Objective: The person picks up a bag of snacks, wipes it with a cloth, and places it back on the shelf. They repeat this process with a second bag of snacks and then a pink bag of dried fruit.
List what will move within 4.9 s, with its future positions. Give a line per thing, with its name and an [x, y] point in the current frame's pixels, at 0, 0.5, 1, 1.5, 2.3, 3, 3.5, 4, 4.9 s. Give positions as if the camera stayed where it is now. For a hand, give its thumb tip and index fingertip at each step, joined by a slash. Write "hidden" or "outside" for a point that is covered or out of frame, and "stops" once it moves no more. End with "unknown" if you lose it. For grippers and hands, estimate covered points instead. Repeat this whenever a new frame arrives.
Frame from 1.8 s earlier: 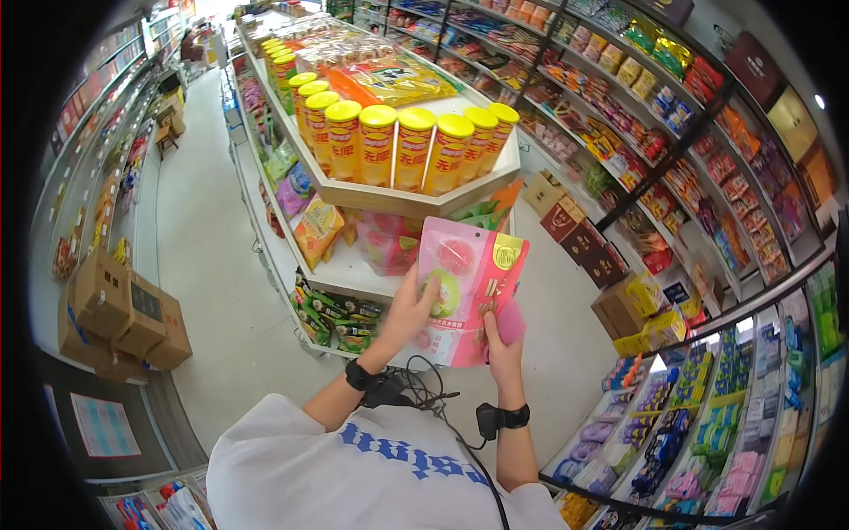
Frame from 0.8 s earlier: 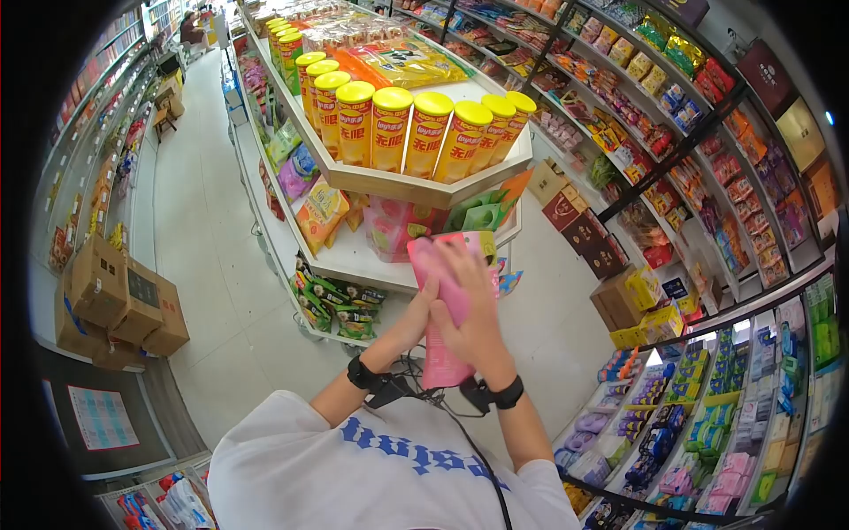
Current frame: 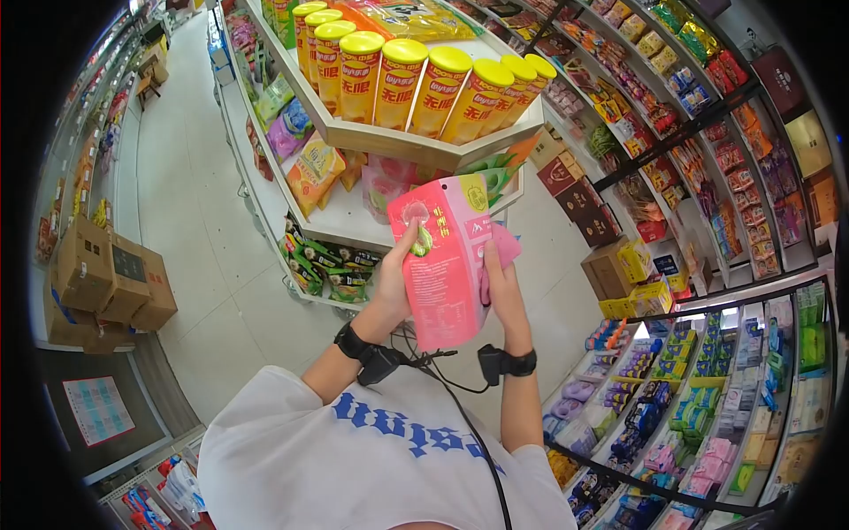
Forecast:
pink bag of dried fruit: [444, 261] [438, 224] [413, 240] [416, 223] [550, 275] [571, 281] [572, 280] [549, 275] [542, 263]
pink cleaning cloth: [501, 252] [486, 257] [475, 250] [463, 284] [588, 319] [594, 331] [593, 333] [554, 335] [582, 320]
left hand: [410, 223]/[442, 222] [424, 258]/[424, 231] [379, 276]/[389, 249] [365, 239]/[383, 230] [527, 296]/[517, 275] [562, 339]/[548, 298] [560, 330]/[533, 269] [532, 297]/[526, 274] [537, 310]/[521, 270]
right hand: [479, 254]/[475, 248] [471, 247]/[472, 236] [451, 232]/[457, 231] [440, 278]/[453, 253] [589, 312]/[571, 297] [584, 325]/[576, 304] [586, 318]/[580, 306] [536, 341]/[567, 292] [575, 308]/[567, 296]

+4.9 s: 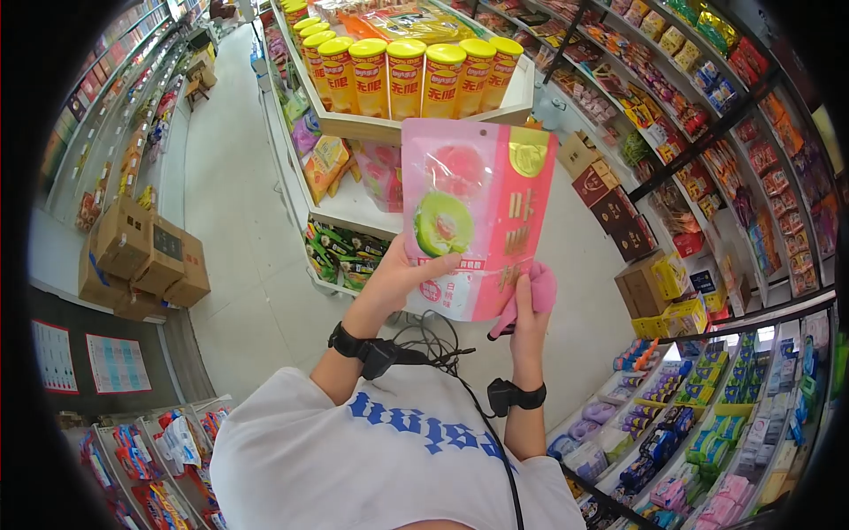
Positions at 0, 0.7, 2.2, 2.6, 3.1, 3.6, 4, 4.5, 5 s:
pink bag of dried fruit: [475, 219] [452, 223] [320, 219] [322, 197] [386, 195] [410, 182] [404, 173] [406, 180] [463, 214]
pink cleaning cloth: [535, 291] [513, 303] [354, 276] [412, 278] [489, 269] [501, 278] [493, 282] [473, 308] [557, 272]
left hand: [457, 262]/[451, 225] [424, 264]/[425, 230] [316, 226]/[328, 218] [335, 215]/[330, 198] [407, 226]/[393, 207] [442, 234]/[428, 213] [434, 229]/[422, 207] [427, 227]/[412, 207] [451, 259]/[444, 228]
right hand: [522, 275]/[519, 263] [500, 286]/[498, 266] [341, 274]/[351, 246] [403, 273]/[405, 260] [507, 253]/[494, 240] [523, 260]/[504, 244] [517, 268]/[494, 248] [492, 286]/[471, 268] [572, 274]/[561, 257]

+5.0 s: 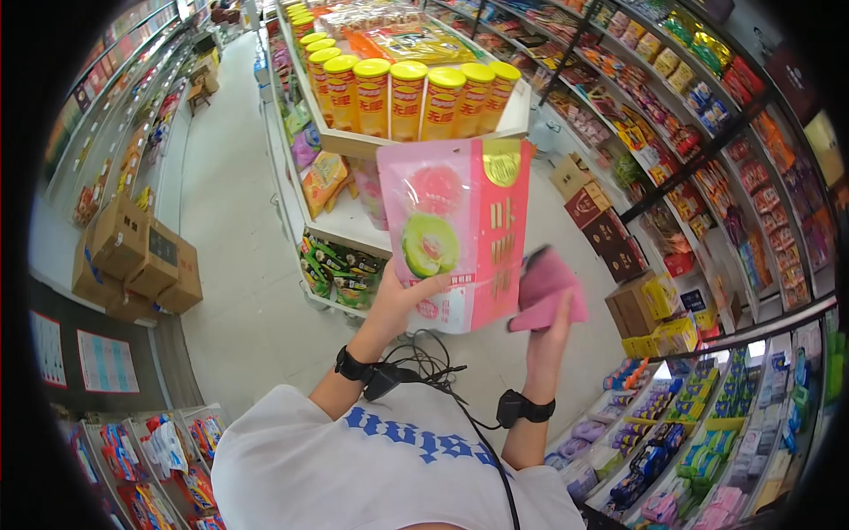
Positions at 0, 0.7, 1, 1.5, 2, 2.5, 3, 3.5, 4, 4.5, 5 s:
pink bag of dried fruit: [458, 235] [459, 225] [454, 251] [455, 253] [451, 256] [448, 259] [444, 259] [439, 254] [432, 261] [429, 256] [415, 253]
pink cleaning cloth: [547, 291] [460, 316] [524, 286] [518, 312] [517, 318] [524, 315] [525, 317] [514, 308] [517, 303] [516, 302] [504, 295]
left hand: [445, 277]/[439, 247] [458, 246]/[466, 239] [423, 245]/[442, 243] [414, 251]/[435, 241] [405, 259]/[428, 243] [408, 235]/[428, 232] [408, 234]/[432, 232] [408, 233]/[429, 230] [393, 229]/[428, 228] [390, 222]/[418, 223] [376, 222]/[402, 221]
right hand: [560, 293]/[550, 277] [442, 315]/[468, 264] [507, 280]/[509, 261] [492, 299]/[495, 284] [489, 305]/[494, 289] [523, 303]/[504, 284] [525, 307]/[504, 289] [495, 297]/[496, 278] [501, 289]/[495, 276] [495, 291]/[495, 274] [481, 285]/[483, 269]

